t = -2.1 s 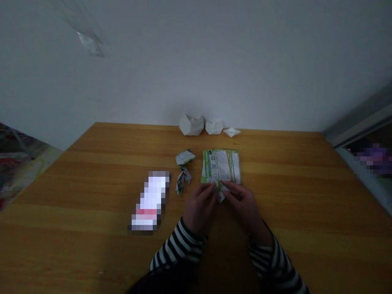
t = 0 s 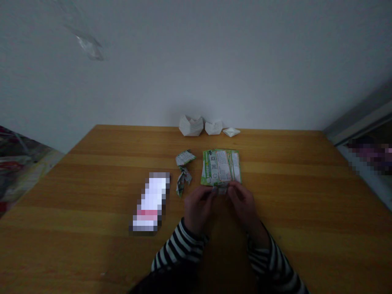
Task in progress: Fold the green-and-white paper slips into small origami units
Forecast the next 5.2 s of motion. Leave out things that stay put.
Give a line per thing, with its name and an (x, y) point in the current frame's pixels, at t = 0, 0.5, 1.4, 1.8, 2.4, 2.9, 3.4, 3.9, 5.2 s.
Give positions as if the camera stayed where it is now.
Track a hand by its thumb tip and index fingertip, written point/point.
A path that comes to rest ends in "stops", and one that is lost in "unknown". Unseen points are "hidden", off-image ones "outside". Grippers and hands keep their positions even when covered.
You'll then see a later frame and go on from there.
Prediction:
small green-and-white origami unit: (222, 189) (224, 192) (220, 195) (222, 196) (223, 195) (222, 194) (223, 197) (219, 191) (225, 198)
left hand: (216, 194)/(218, 192) (216, 194)/(222, 191) (218, 196)/(219, 188) (220, 202)/(223, 197) (217, 190)/(224, 192) (216, 189)/(223, 190) (227, 204)/(225, 187) (216, 195)/(218, 186) (223, 196)/(230, 204)
right hand: (229, 188)/(225, 189) (230, 190)/(225, 190) (226, 196)/(225, 192) (229, 200)/(227, 197) (229, 192)/(229, 198) (227, 191)/(231, 186) (225, 196)/(225, 192) (224, 197)/(222, 189) (228, 192)/(224, 197)

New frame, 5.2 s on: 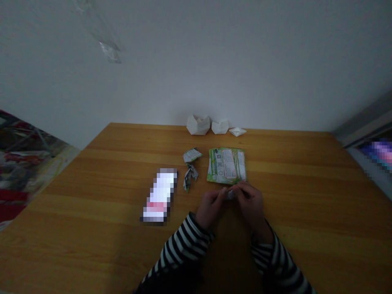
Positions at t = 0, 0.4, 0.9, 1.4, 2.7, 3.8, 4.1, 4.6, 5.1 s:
small green-and-white origami unit: (231, 194) (232, 197) (225, 189) (221, 188) (225, 187) (227, 186) (228, 189) (225, 188) (223, 187)
left hand: (229, 191)/(235, 200) (233, 196)/(241, 201) (221, 195)/(229, 182) (220, 191)/(222, 184) (224, 191)/(226, 190) (226, 191)/(222, 189) (228, 199)/(229, 187) (222, 191)/(225, 191) (218, 188)/(223, 189)
right hand: (234, 188)/(229, 193) (234, 188)/(228, 188) (231, 193)/(222, 185) (227, 192)/(224, 185) (226, 192)/(227, 189) (236, 183)/(235, 185) (235, 184)/(234, 188) (231, 188)/(232, 187) (223, 193)/(224, 193)

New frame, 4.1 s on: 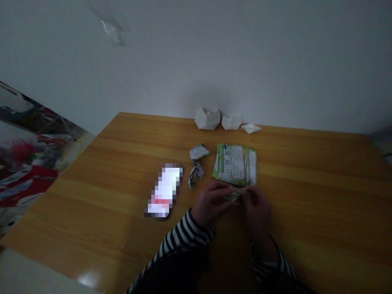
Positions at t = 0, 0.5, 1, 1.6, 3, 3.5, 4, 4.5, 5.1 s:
small green-and-white origami unit: (235, 194) (232, 192) (229, 191) (229, 193) (188, 170) stops
green-and-white printed paper slip: (233, 163) (233, 163) (233, 163) (233, 163) (233, 163) (233, 169) (233, 170) (233, 171) (234, 174)
left hand: (235, 205)/(236, 193) (228, 195)/(232, 195) (224, 192)/(229, 193) (226, 193)/(224, 192) (216, 186)/(220, 173) (222, 191)/(224, 177) (224, 191)/(226, 178) (224, 194)/(233, 186) (221, 192)/(230, 182)
right hand: (243, 190)/(242, 193) (238, 193)/(240, 191) (229, 197)/(230, 197) (232, 195)/(230, 194) (230, 191)/(229, 175) (239, 190)/(240, 174) (240, 191)/(234, 185) (247, 185)/(253, 176) (245, 187)/(244, 184)

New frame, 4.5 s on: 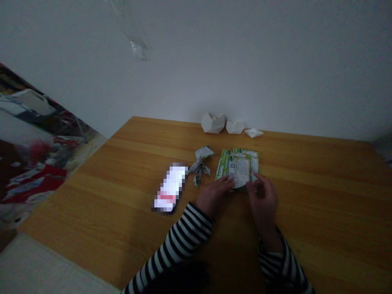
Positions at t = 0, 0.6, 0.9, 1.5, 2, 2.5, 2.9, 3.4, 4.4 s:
green-and-white printed paper slip: (236, 171) (237, 174) (237, 174) (237, 173) (238, 173) (237, 172) (236, 173) (237, 173) (232, 184)
left hand: (228, 191)/(236, 184) (224, 190)/(234, 180) (229, 191)/(235, 181) (235, 193)/(236, 182) (234, 190)/(235, 181) (232, 187)/(234, 181) (239, 197)/(241, 188) (233, 188)/(238, 185) (220, 175)/(217, 165)
right hand: (249, 183)/(256, 175) (247, 184)/(246, 182) (247, 184)/(246, 183) (248, 185)/(250, 174) (249, 185)/(252, 171) (250, 186)/(254, 171) (246, 185)/(245, 184) (246, 185)/(246, 177) (241, 196)/(239, 189)

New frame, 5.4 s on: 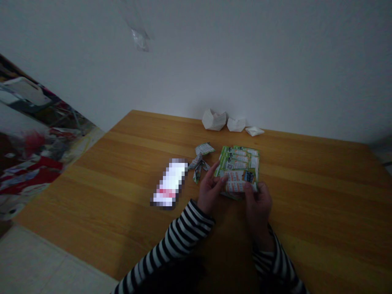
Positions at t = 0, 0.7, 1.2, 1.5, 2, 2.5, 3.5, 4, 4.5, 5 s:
green-and-white printed paper slip: (238, 180) (238, 181) (238, 181) (237, 181) (233, 179) (231, 179) (233, 174) (229, 184) (237, 179) (233, 184)
left hand: (227, 178)/(220, 162) (227, 177)/(232, 176) (227, 177)/(232, 176) (225, 176)/(230, 176) (222, 175)/(223, 181) (221, 173)/(221, 166) (225, 176)/(231, 179) (227, 179)/(227, 171) (229, 199)/(233, 178) (227, 179)/(224, 185)
right hand: (247, 183)/(248, 189) (246, 183)/(249, 189) (246, 183)/(248, 189) (246, 182)/(248, 177) (241, 183)/(237, 179) (241, 183)/(237, 192) (242, 185)/(244, 176) (238, 192)/(234, 183) (248, 188)/(245, 186) (239, 187)/(242, 196)

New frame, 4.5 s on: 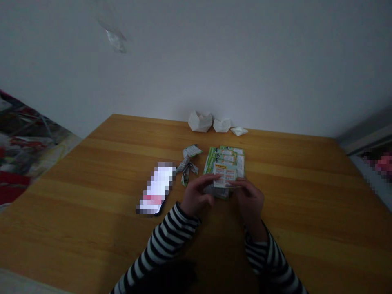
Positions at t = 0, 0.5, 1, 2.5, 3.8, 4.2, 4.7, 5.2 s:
green-and-white printed paper slip: (224, 179) (220, 184) (220, 184) (224, 191) (227, 192) stops
left hand: (216, 199)/(220, 178) (214, 180)/(212, 186) (215, 181)/(208, 188) (221, 186)/(222, 187) (224, 191)/(218, 188) (223, 191)/(218, 191) (222, 190)/(212, 181) (224, 191)/(220, 195)
right hand: (235, 187)/(232, 185) (226, 187)/(230, 195) (227, 185)/(230, 194) (229, 186)/(229, 184) (234, 188)/(231, 197) (231, 190)/(227, 194) stops

